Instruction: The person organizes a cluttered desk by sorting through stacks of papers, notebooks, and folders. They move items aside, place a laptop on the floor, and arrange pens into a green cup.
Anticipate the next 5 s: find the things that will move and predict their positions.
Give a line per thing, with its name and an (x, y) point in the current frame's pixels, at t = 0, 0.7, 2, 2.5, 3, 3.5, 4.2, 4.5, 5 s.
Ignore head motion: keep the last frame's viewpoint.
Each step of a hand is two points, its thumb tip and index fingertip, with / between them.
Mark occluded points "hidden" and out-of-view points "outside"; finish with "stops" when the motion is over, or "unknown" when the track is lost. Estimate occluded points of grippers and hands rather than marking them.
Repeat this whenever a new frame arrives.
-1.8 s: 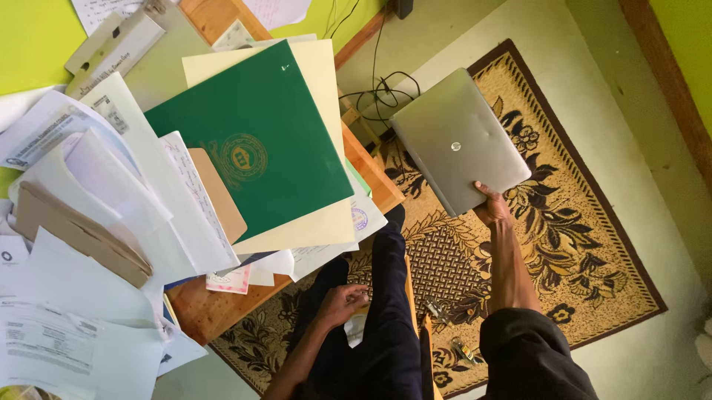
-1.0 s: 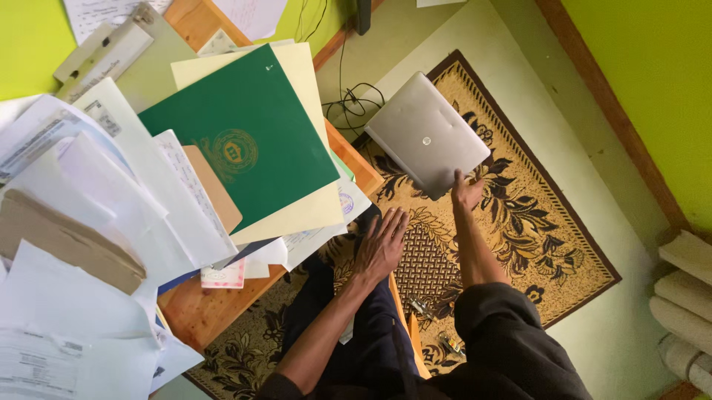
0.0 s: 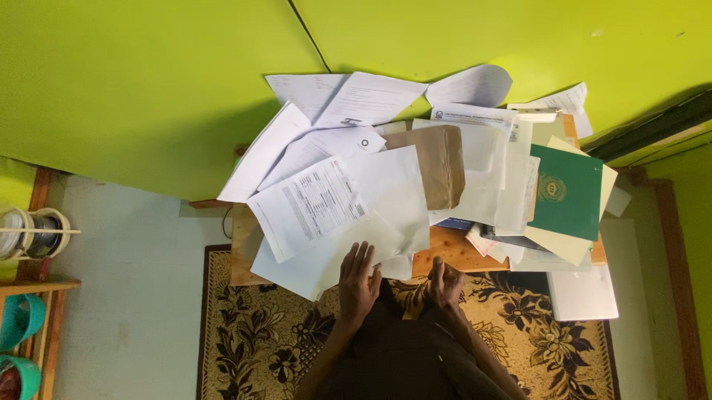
white printed form: (308, 207) (308, 207) (297, 154) (335, 140) (248, 151) (270, 196) (316, 183) (286, 193) (321, 168)
bundle of loose white papers: (373, 206) (373, 206) (410, 171) (399, 185) (425, 190) (407, 180) (397, 169) (384, 167) (377, 163)
left hand: (379, 265)/(370, 246) (321, 228)/(309, 219) (276, 159)/(276, 149) (305, 133)/(308, 130) (218, 144)/(219, 141) (244, 170)/(226, 159) (287, 182)/(265, 161) (269, 185)/(263, 185) (293, 186)/(286, 175)
right hand: (434, 259)/(431, 276) (415, 228)/(416, 237) (447, 178)/(470, 175) (366, 180)/(369, 179) (454, 198)/(472, 195) (385, 225)/(385, 230) (361, 212)/(365, 217) (338, 200)/(347, 200) (354, 197)/(356, 213)

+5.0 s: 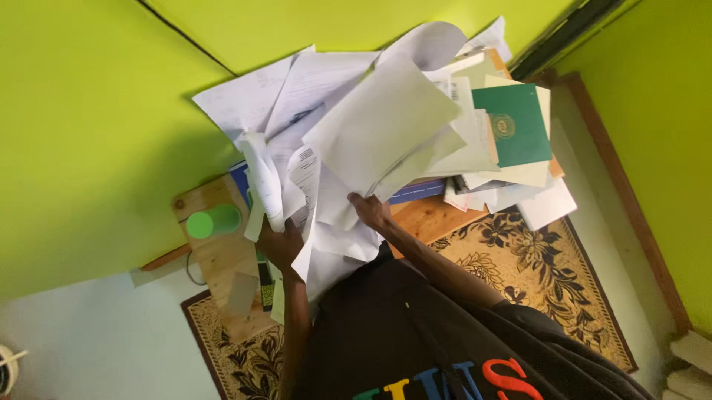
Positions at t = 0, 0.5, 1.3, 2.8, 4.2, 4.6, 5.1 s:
white printed form: (303, 178) (368, 164) (496, 136) (547, 92) stops
bundle of loose white papers: (362, 150) (339, 144) (464, 86) (532, 21) stops
stack of notebooks and papers with blue booklet: (261, 261) (261, 261) (261, 261) (261, 261) (288, 235) (309, 201) (544, 118)
left hand: (290, 216)/(277, 206) (307, 177)/(295, 169) (454, 154)/(442, 136) (295, 265)/(251, 271) (282, 239)/(274, 237) (305, 222)/(293, 211) (515, 135)/(486, 124)
right hand: (352, 196)/(359, 210) (365, 194)/(372, 192) (478, 139)/(483, 139) (478, 158)/(479, 154) (314, 234)/(321, 220) (347, 218)/(362, 187) (543, 148)/(541, 132)

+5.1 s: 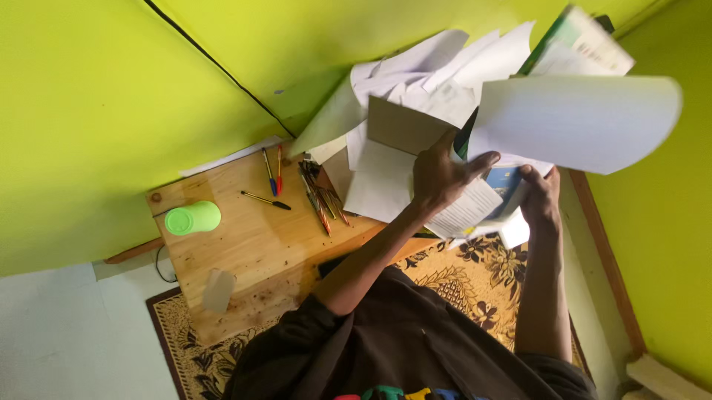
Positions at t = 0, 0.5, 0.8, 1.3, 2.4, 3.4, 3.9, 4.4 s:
stack of notebooks and papers with blue booklet: (528, 144) (464, 126) (456, 125) (462, 130) stops
stapled handwritten worksheet: (228, 159) (228, 159) (228, 159) (228, 159) (276, 105) (261, 121) (354, 137) (582, 251)
small brown cardboard piece: (218, 290) (218, 290) (218, 290) (218, 290) (218, 290) (235, 254) (276, 221) (478, 120)
left hand: (499, 158)/(473, 143) (446, 119)/(421, 120) (437, 113)/(416, 114) (330, 157)/(348, 167) (249, 106)/(255, 105) (240, 253)/(212, 250) (266, 230)/(261, 219) (468, 131)/(450, 106)
right hand: (523, 171)/(523, 154) (471, 134)/(485, 131) (459, 134)/(497, 131) (487, 142)/(521, 128) (384, 197)/(385, 186) (293, 96)/(299, 97) (447, 163)/(446, 157) (661, 277)/(623, 260)

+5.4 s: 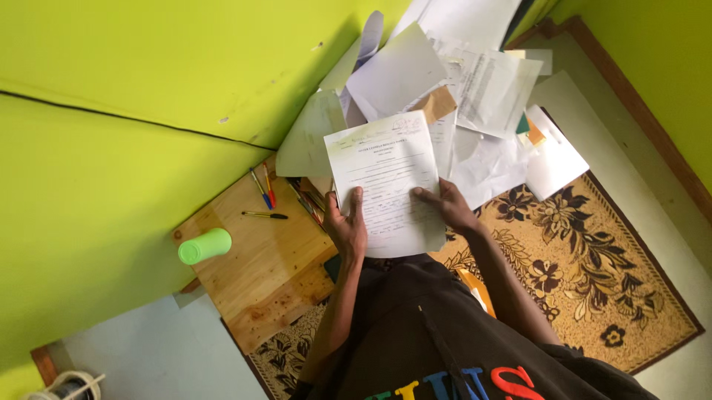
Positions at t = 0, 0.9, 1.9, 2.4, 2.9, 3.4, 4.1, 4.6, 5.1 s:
stapled handwritten worksheet: (385, 184) (342, 236) (213, 290) (239, 312) (221, 340) (181, 337) (218, 323) (223, 329) (236, 314)
black smartphone: (333, 267) hidden (372, 253) (390, 243) (375, 238) stops
blue-capped pen: (261, 189) (261, 189) (261, 189) (261, 189) (261, 189) (257, 177) (283, 203) (306, 226) (302, 230)
left hand: (357, 191)/(352, 191) (347, 208)/(339, 185) (254, 293)/(252, 288) (280, 303)/(279, 298) (274, 328)/(272, 322) (265, 327)/(256, 322) (280, 305)/(279, 304) (277, 310)/(274, 310) (304, 289)/(302, 284)
right hand: (418, 195)/(415, 188) (417, 201)/(415, 194) (393, 264)/(379, 236) (405, 254)/(412, 227) (336, 259)/(332, 253) (262, 204)/(252, 180) (335, 219)/(324, 202) (335, 237)/(327, 216) (342, 259)/(346, 246)

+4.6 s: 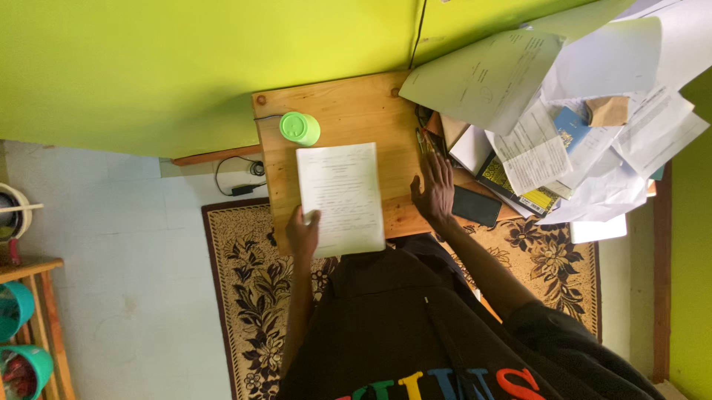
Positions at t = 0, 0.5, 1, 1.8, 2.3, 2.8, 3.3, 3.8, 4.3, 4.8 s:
stapled handwritten worksheet: (340, 199) (384, 193) (622, 128) (632, 112) stops
green plastic cup: (299, 129) (299, 129) (299, 129) (239, 88) (378, 186) (367, 124) (368, 108) stops
blue-capped pen: (423, 150) (429, 152) (429, 152) (429, 152) (429, 152) (429, 152) (422, 146) (419, 153) (409, 160) (412, 158)
black-capped pen: (433, 152) (433, 152) (433, 152) (433, 152) (433, 152) (433, 152) (433, 152) (433, 152) (427, 148) (416, 159)
left hand: (318, 210)/(313, 209) (357, 206)/(354, 201) (363, 180)/(363, 178) (259, 110)/(220, 105) (371, 187)/(369, 162) (373, 151)/(345, 128) (386, 174)/(381, 168) (413, 164)/(409, 164) stops
right hand: (418, 177)/(426, 154) (411, 201)/(418, 191) (612, 165)/(613, 169) (454, 195)/(456, 188) (370, 200)/(384, 163) (440, 191)/(443, 188) (415, 162)/(422, 160) (411, 183)/(417, 177) (421, 168)/(430, 163) (414, 175)/(408, 178)

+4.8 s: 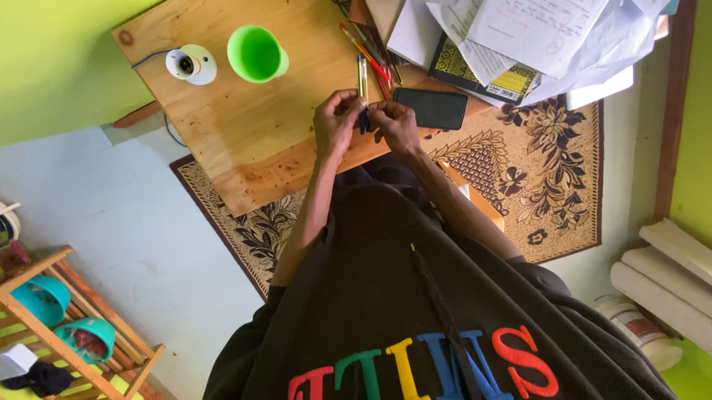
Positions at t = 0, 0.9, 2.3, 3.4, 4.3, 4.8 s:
blue-capped pen: (360, 93) (345, 86) (234, 67) (280, 60) stops
black-capped pen: (365, 94) (351, 87) (232, 76) (284, 42) stops
orange pen with red cap: (366, 53) (378, 51) (253, 66) (263, 50) stops
red pencil: (382, 81) (382, 81) (382, 81) (376, 73) (363, 89) (330, 105)
silver pen: hidden hidden (378, 42) (378, 42) (378, 42) (364, 52)
left hand: (363, 102)/(359, 96) (346, 103)/(348, 98) (247, 86)/(247, 86) (358, 119)/(359, 119) (356, 78)/(362, 64) (328, 95)/(321, 61)
right hand: (372, 110)/(367, 114) (392, 76)/(394, 75) (353, 129)/(348, 129) (380, 94)/(385, 95) (415, 85)/(417, 81) (411, 93)/(418, 76)

